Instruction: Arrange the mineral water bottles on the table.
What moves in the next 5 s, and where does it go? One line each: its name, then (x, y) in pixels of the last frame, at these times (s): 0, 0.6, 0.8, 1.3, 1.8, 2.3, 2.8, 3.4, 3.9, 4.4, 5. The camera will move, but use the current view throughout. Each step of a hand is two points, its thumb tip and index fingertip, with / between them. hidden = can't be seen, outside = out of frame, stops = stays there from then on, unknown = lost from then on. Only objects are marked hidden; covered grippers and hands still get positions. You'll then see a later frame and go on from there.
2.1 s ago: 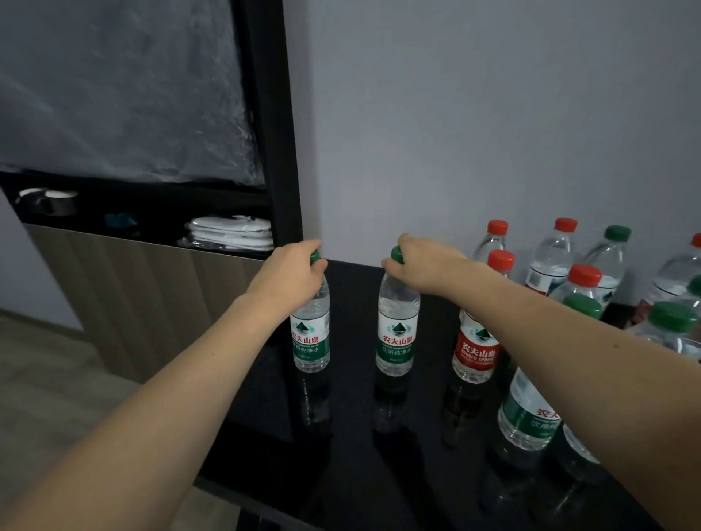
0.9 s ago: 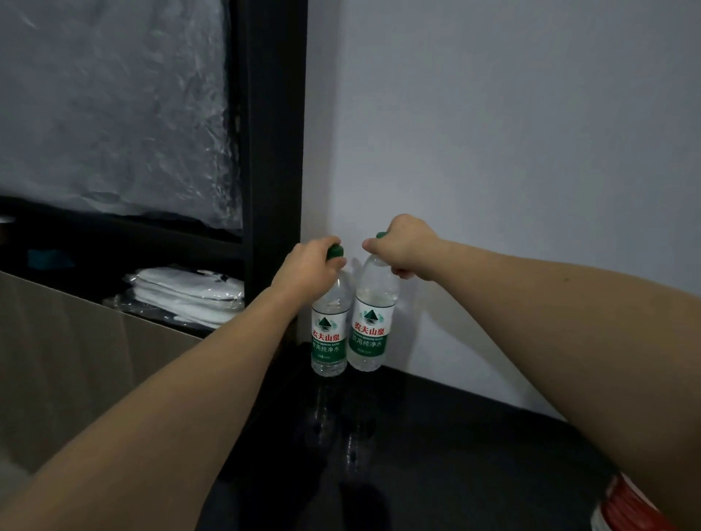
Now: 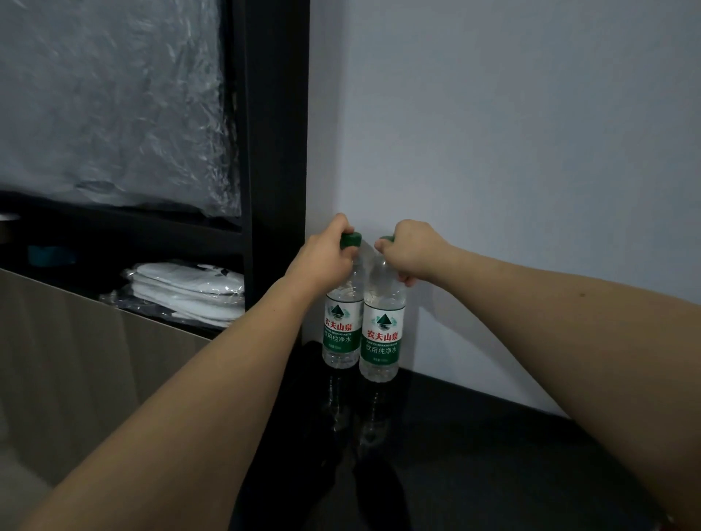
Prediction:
green-capped water bottle: (343, 310) (358, 318) stops
green-capped water bottle: (382, 320) (414, 322) stops
green-capped water bottle: hidden hidden hidden hidden hidden hidden hidden (511, 289) (464, 325) (442, 331) (531, 342)
green-capped water bottle: hidden hidden hidden hidden hidden hidden hidden (557, 309) (499, 336) (478, 336) (551, 352)
left hand: (355, 246)/(352, 237) (363, 213)/(346, 181) (461, 167)/(422, 121) unknown
right hand: (378, 240)/(394, 262) (446, 196)/(459, 196) (643, 125)/(617, 118) unknown

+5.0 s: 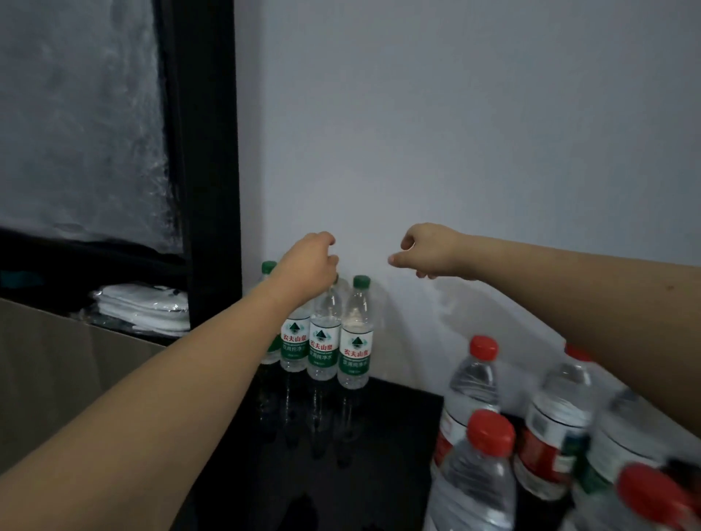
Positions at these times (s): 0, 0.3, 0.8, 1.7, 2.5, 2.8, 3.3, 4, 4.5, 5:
red-capped water bottle: (476, 482) (476, 482) (476, 482) outside (454, 241) (416, 242) (410, 317) (403, 350) (403, 351) (474, 365)
red-capped water bottle: (639, 506) (639, 506) (639, 506) outside (641, 209) (493, 206) (453, 304) (432, 353) (431, 354) (474, 375)
left hand: (334, 255)/(330, 237) (390, 250)/(388, 230) (521, 425)/(488, 367) (509, 477)/(488, 459) (449, 93)/(425, 88) (415, 153)/(403, 145) (411, 258)/(401, 254) (405, 293)/(395, 287) (403, 292)/(394, 286) (438, 279)/(425, 252)
right hand: (391, 259)/(411, 264) (556, 276)/(555, 269) outside outside/(658, 508) outside/(666, 7) (493, 107)/(509, 98) (447, 250)/(456, 237) (424, 305)/(428, 288) (423, 308)/(427, 289) (556, 297)/(558, 294)

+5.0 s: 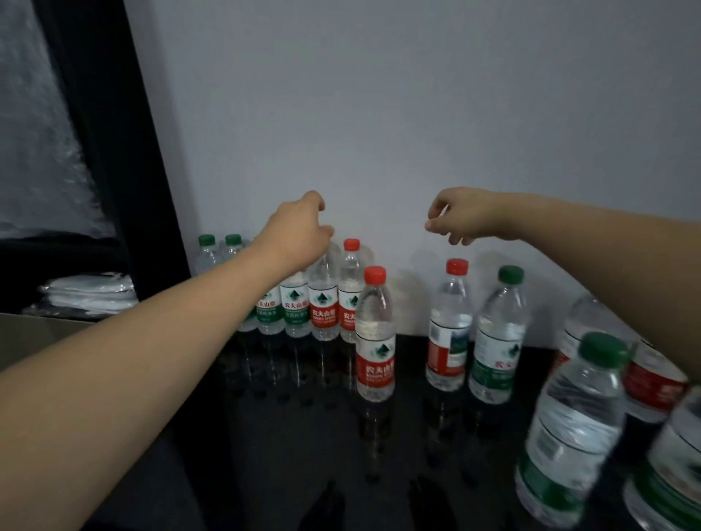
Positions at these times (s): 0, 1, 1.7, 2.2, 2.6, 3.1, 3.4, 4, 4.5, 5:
red-capped water bottle: (375, 336) (377, 341) (389, 295) (384, 296) (384, 295) (393, 292) stops
red-capped water bottle: (449, 327) (450, 330) (441, 306) (418, 301) (414, 299) (430, 295) stops
green-capped water bottle: (570, 436) (570, 436) (570, 436) (570, 436) (570, 436) (570, 436) (570, 436) (570, 436) (581, 449) outside
green-capped water bottle: (670, 471) (670, 471) (670, 471) (670, 471) (670, 471) (670, 471) (670, 471) (670, 471) outside outside
left hand: (329, 224)/(320, 203) (386, 280)/(379, 270) (393, 246)/(389, 237) (388, 250)/(385, 245) (382, 246)/(384, 246) (380, 224)/(378, 218) (408, 205)/(396, 192) (656, 338)/(594, 341) (613, 359)/(578, 362) outside
right hand: (426, 226)/(432, 224) (436, 276)/(459, 273) (449, 268)/(443, 254) (428, 257)/(421, 250) (421, 252)/(414, 247) (436, 249)/(429, 227) (547, 218)/(521, 195) outside outside outside

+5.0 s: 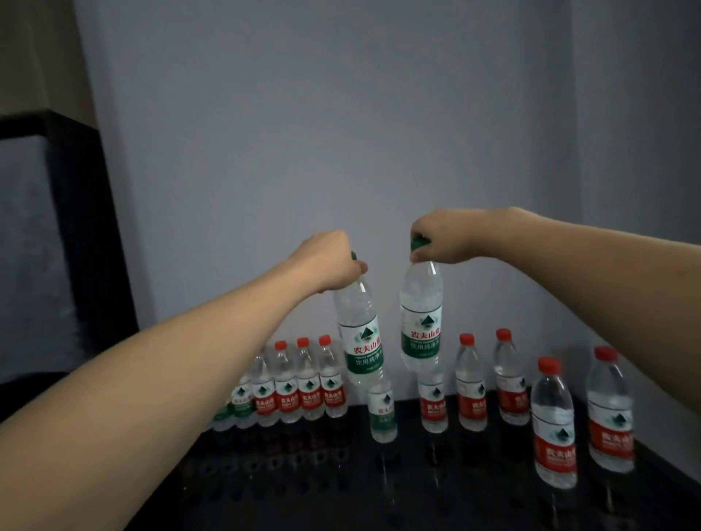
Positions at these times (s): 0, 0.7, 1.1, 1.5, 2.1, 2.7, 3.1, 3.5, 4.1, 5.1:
green-capped water bottle: (359, 325) (340, 289) (351, 336) (354, 368) (355, 374) (360, 347) stops
green-capped water bottle: (421, 309) (382, 276) (380, 318) (374, 334) (362, 339) (377, 336) stops
green-capped water bottle: (381, 403) (381, 403) (381, 403) (381, 403) (381, 403) (381, 403) (382, 401) (401, 378) (403, 370) (409, 361)
red-capped water bottle: (433, 396) (433, 396) (433, 396) (433, 396) (433, 396) (433, 396) (431, 386) (431, 359) stops
left hand: (362, 264)/(339, 272) (345, 252)/(331, 252) (356, 298)/(344, 298) (358, 332)/(346, 330) (360, 335)/(348, 335) (382, 338)/(374, 335) (384, 352)/(378, 351) (403, 332)/(394, 330) (404, 329)/(399, 328) (404, 315)/(400, 297)
right hand: (409, 257)/(420, 248) (379, 245)/(388, 240) (379, 294)/(386, 288) (371, 328)/(379, 321) (367, 339)/(373, 332) (399, 334)/(403, 326) (415, 352)/(430, 345) (421, 327)/(434, 323) (421, 329)/(431, 330) (437, 309)/(441, 294)

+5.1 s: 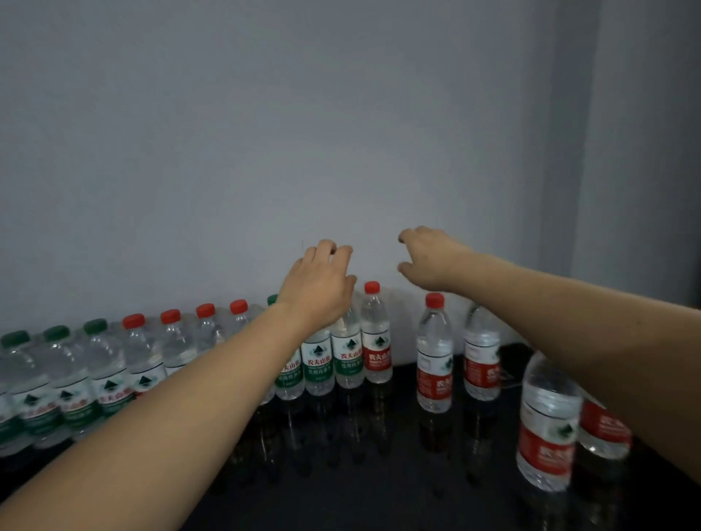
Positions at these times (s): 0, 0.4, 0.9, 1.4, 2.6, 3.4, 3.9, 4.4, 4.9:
red-capped water bottle: (435, 354) (435, 354) (439, 358) (423, 343) (403, 330) (434, 326) stops
red-capped water bottle: (482, 350) (482, 350) (484, 347) (468, 332) (431, 327) (441, 327) stops
red-capped water bottle: (549, 424) (549, 424) (549, 424) (549, 424) (549, 424) (549, 424) (549, 424) (539, 408) (485, 335)
red-capped water bottle: (605, 416) (605, 416) (605, 416) (605, 416) (605, 416) (605, 416) (605, 416) (605, 388) (521, 332)
left hand: (353, 271)/(347, 245) (430, 263)/(421, 236) (450, 306)/(430, 299) (428, 295)/(417, 285) (411, 282)/(399, 276) (420, 277)/(410, 268) (579, 324)/(541, 313) (563, 342)/(532, 333) (498, 282)/(484, 279)
right hand: (401, 262)/(406, 241) (491, 262)/(490, 251) (467, 304)/(481, 298) (457, 284)/(474, 285) (421, 284)/(434, 287) (450, 269)/(463, 273) (569, 327)/(585, 317) (585, 323)/(616, 325) (507, 282)/(527, 283)

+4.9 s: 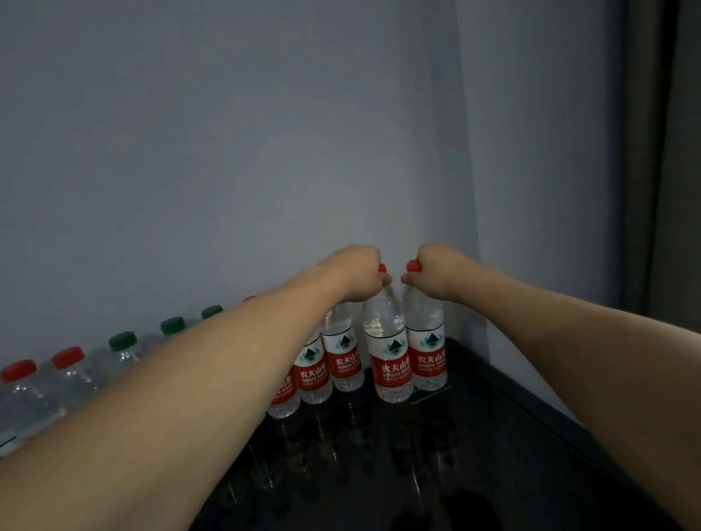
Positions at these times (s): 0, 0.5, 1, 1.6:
red-capped water bottle: (388, 339) (373, 329) stops
red-capped water bottle: (425, 331) (403, 317) stops
left hand: (389, 275)/(373, 275) (374, 271)/(358, 276) (368, 269)/(355, 262) (368, 271)/(353, 258)
right hand: (401, 275)/(422, 272) (384, 269)/(401, 267) (380, 266)/(395, 260) (383, 266)/(396, 253)

